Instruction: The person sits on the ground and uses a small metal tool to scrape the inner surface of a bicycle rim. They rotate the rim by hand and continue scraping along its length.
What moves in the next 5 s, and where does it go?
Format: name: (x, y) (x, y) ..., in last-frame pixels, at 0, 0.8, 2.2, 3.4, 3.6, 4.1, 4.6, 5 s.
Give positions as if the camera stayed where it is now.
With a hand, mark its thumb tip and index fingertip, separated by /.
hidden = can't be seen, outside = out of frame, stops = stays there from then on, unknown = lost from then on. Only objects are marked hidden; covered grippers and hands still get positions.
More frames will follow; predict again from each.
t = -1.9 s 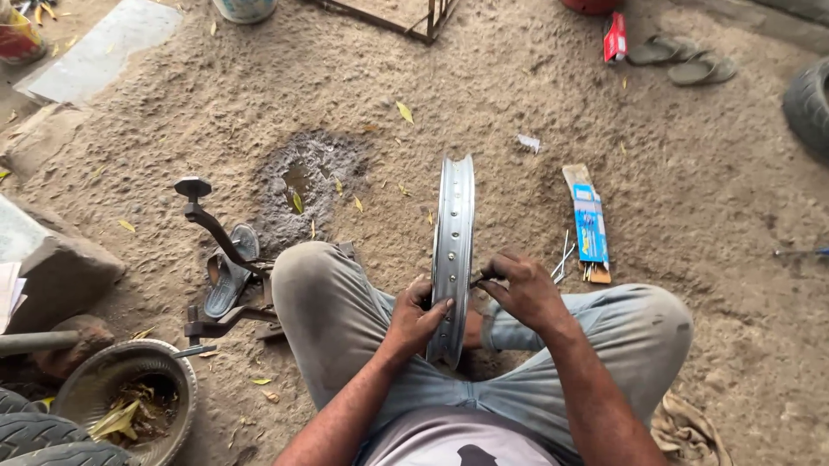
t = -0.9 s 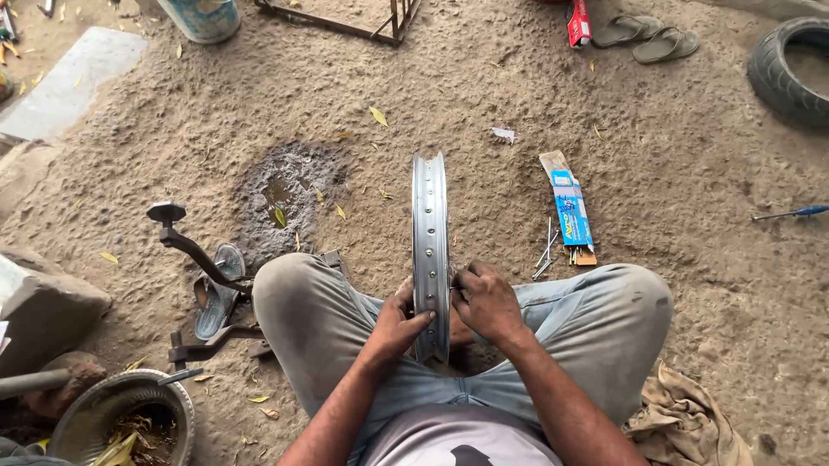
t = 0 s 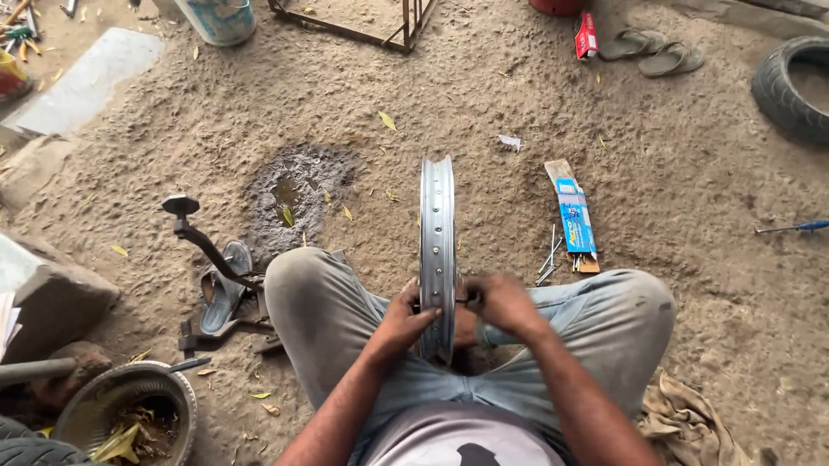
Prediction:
small dark metal tool: (468, 300) (474, 295) (451, 237) (480, 281) (486, 260) (480, 313) (464, 246) (461, 303)
left hand: (438, 311)/(442, 295) (441, 295)/(450, 294) (432, 278)/(437, 274) (449, 267)/(452, 266) (453, 266)/(456, 260) (452, 269)/(453, 262) (441, 276)/(451, 271) (440, 279)/(443, 268)
right hand: (469, 307)/(464, 297) (474, 313)/(478, 305) (438, 237)/(438, 225) (479, 284)/(480, 290) (486, 238)/(488, 250) (485, 311)/(492, 321) (460, 234)/(466, 246) (466, 313)/(461, 316)

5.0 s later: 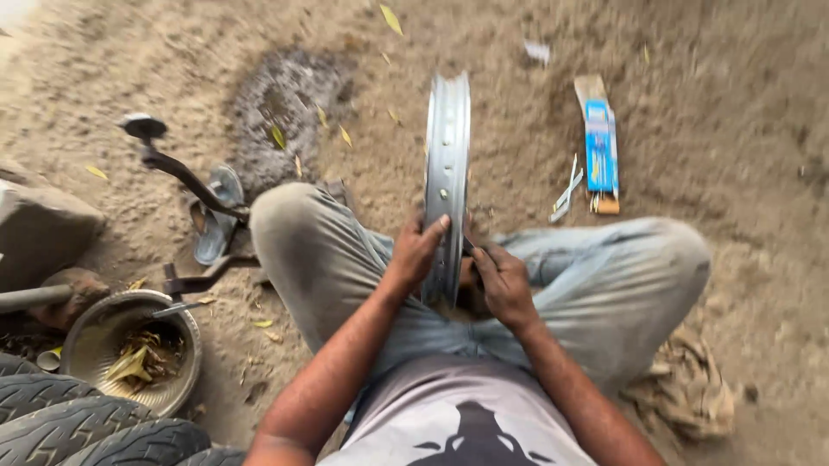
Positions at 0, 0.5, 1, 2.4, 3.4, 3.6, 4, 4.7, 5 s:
small dark metal tool: (469, 245) (475, 234) (479, 211) (473, 196) (469, 231) (467, 228) (471, 235) (465, 251) (471, 244)
left hand: (447, 219)/(451, 205) (444, 243)/(441, 222) (442, 242)/(443, 232) (442, 236)/(444, 221) (438, 252)/(441, 233) (437, 253)/(441, 233) (440, 252)/(445, 231) (440, 253)/(446, 238) (442, 253)/(448, 240)
right hand: (474, 257)/(468, 258) (480, 241)/(478, 231) (475, 219)/(482, 200) (469, 213)/(476, 193) (465, 239)/(468, 231) (462, 240)/(470, 235) (469, 243)/(470, 238) (456, 259)/(443, 239) (481, 248)/(483, 239)

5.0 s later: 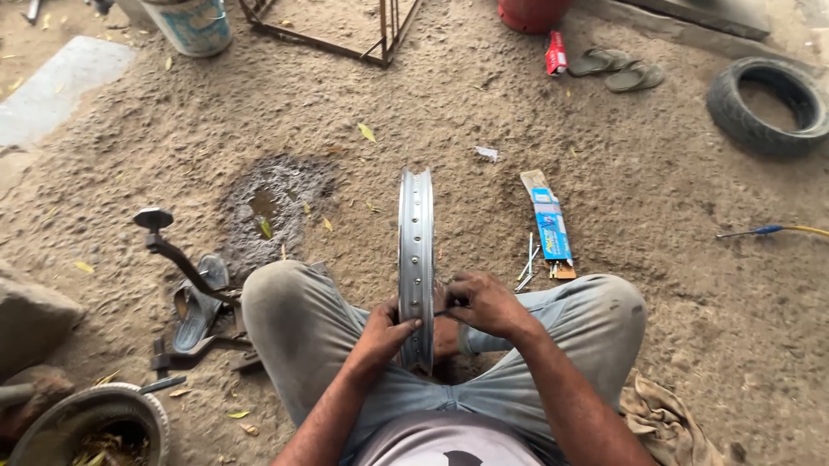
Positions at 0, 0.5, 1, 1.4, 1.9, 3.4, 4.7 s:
small dark metal tool: (446, 311) (452, 304) (437, 298) (449, 296) (438, 250) (441, 277) (448, 296)
left hand: (419, 321)/(424, 308) (433, 315)/(436, 310) (415, 289)/(419, 287) (417, 291)/(415, 290) (415, 289)/(422, 282) (413, 290)/(421, 285) (422, 283)/(421, 267)
right hand: (455, 314)/(456, 306) (453, 321)/(455, 310) (434, 297)/(440, 305) (433, 297)/(441, 301) (430, 248)/(430, 247) (433, 262)/(432, 271) (446, 295)/(450, 296)

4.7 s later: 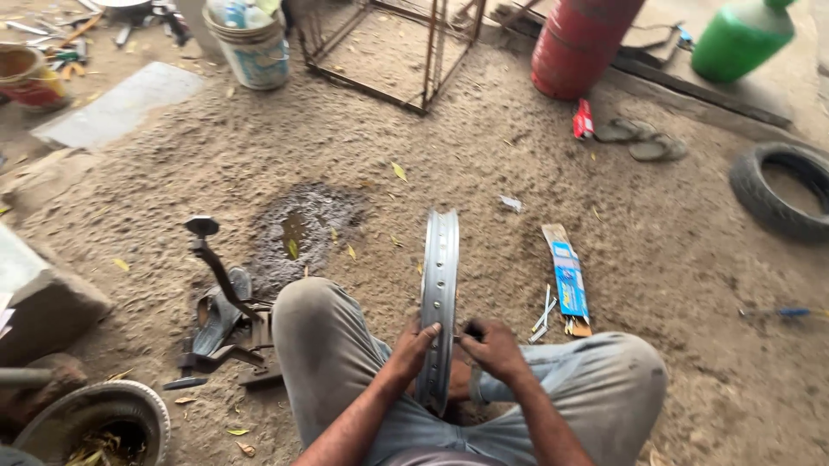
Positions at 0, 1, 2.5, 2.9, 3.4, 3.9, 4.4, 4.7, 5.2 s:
small dark metal tool: (462, 337) (460, 281) (468, 318) (463, 330) (464, 324) (464, 323) (464, 330) (462, 335) (460, 339)
left hand: (439, 319)/(439, 303) (437, 325)/(437, 306) (435, 349)/(429, 330) (431, 350)/(435, 340) (431, 349)/(432, 336) (431, 348)/(435, 342) (431, 352)/(435, 346) (430, 354)/(435, 346) (431, 347)/(428, 331)
right hand: (461, 335)/(465, 336) (446, 279)/(448, 272) (474, 306)/(478, 296) (467, 331)/(467, 326) (465, 329)/(463, 324) (466, 326)/(465, 315) (463, 339)/(470, 329) (462, 336)/(468, 332) (456, 343)/(456, 331)

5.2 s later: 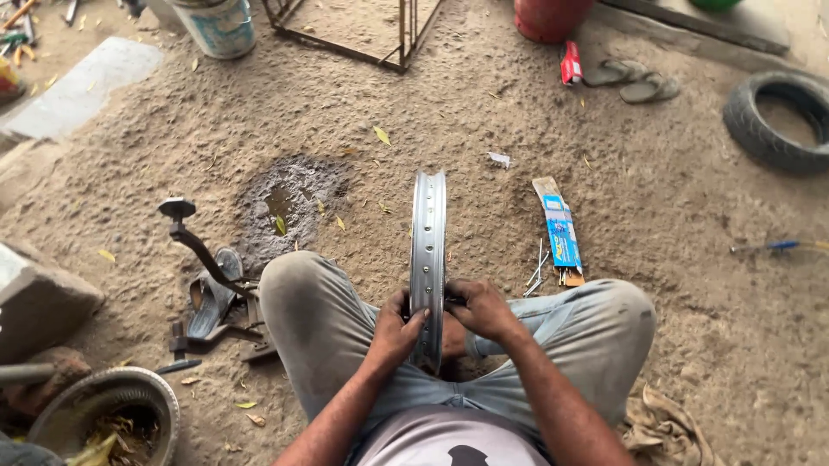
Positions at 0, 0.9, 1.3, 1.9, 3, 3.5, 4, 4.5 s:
small dark metal tool: (453, 300) (459, 300) (458, 304) (457, 317) (447, 301) (450, 266) (456, 282) (453, 322)
left hand: (426, 310)/(422, 295) (428, 329)/(432, 307) (431, 331)/(436, 313) (430, 330)/(431, 308) (427, 294)/(431, 290) (425, 290)/(431, 294) (425, 293)/(431, 295) (420, 295)/(431, 295)
right hand: (449, 304)/(449, 293) (451, 307)/(461, 302) (455, 315)/(457, 308) (461, 321)/(456, 312) (446, 299)/(447, 303) (445, 255)/(445, 258) (459, 294)/(458, 296) (444, 326)/(445, 322)

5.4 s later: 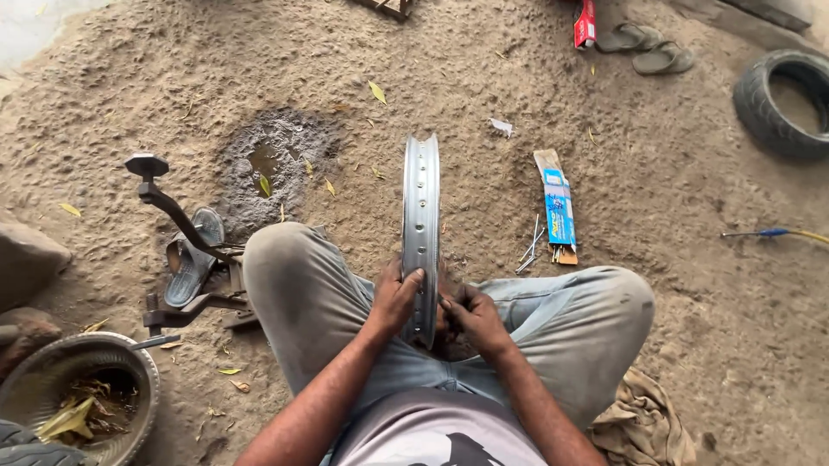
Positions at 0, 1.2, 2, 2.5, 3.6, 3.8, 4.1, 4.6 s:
small dark metal tool: (447, 302) (452, 304) (455, 277) (454, 230) (455, 260) (456, 263) (452, 264) (455, 246)
left hand: (421, 272)/(419, 255) (429, 272)/(431, 250) (428, 258)/(428, 256) (431, 258)/(434, 251) (429, 257)/(427, 250) (423, 277)/(418, 259) (422, 280)/(421, 267) (422, 278)/(426, 275)
right hand: (444, 299)/(454, 307) (436, 307)/(447, 297) (467, 283)/(465, 287) (454, 216)/(455, 224) (461, 259)/(462, 258) (463, 260)/(466, 260) (454, 270)/(454, 265) (455, 252)/(461, 232)

